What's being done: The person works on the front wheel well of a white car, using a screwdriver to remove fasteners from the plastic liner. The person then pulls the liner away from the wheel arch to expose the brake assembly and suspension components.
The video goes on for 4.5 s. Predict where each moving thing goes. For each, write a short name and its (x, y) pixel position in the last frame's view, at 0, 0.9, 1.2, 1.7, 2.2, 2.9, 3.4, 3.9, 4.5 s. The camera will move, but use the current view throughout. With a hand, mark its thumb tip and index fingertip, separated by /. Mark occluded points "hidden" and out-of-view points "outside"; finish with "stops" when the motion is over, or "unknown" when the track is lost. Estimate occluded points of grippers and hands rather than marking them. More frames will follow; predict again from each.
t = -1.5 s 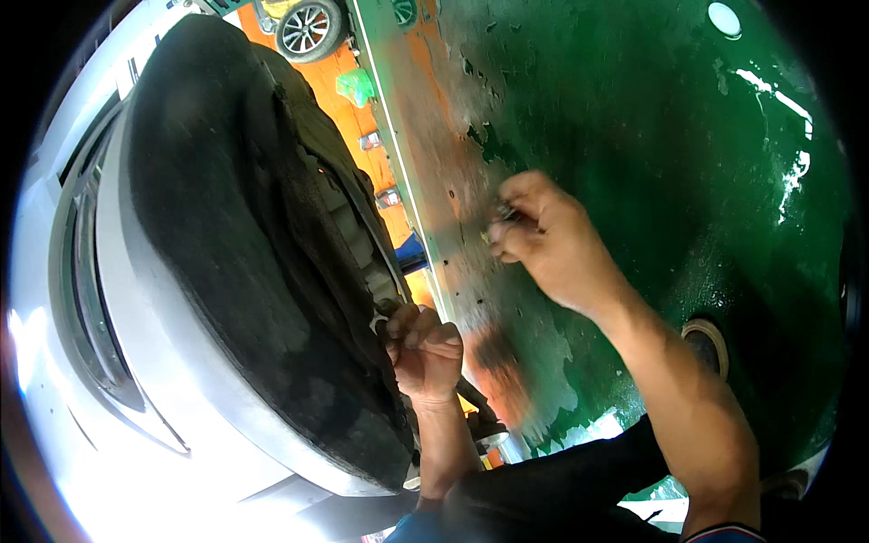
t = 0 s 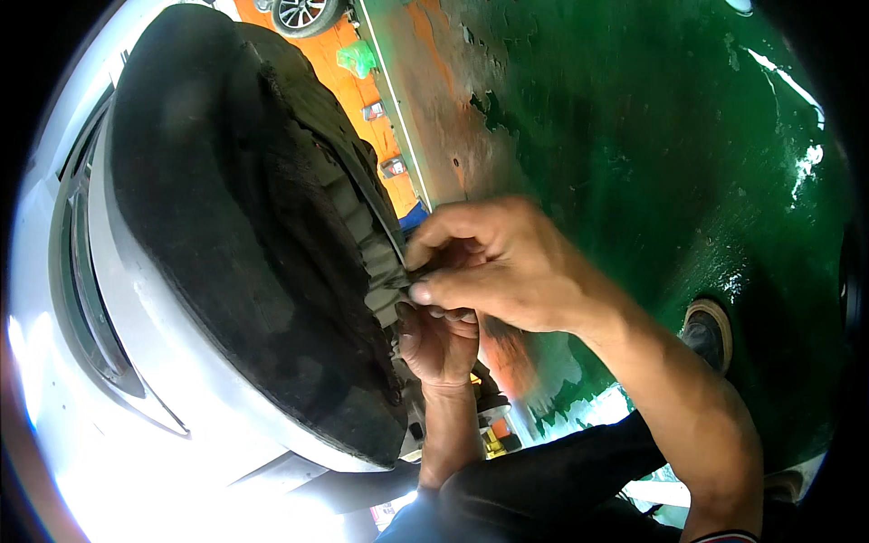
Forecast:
small black fastener clip: hidden hidden hidden hidden hidden hidden hidden (358, 156) (299, 225)
left hand: (397, 331)/(405, 279) (414, 325)/(420, 292) (411, 320)/(432, 287) (425, 326)/(436, 291) (522, 276)/(544, 255) (563, 250)/(588, 229) (564, 241)/(581, 233) (554, 272)/(580, 259) (525, 297)/(539, 268)
right hand: (428, 293)/(423, 275) (374, 323)/(369, 312) (360, 335)/(361, 318) (368, 325)/(371, 305) (511, 221)/(519, 196) unknown

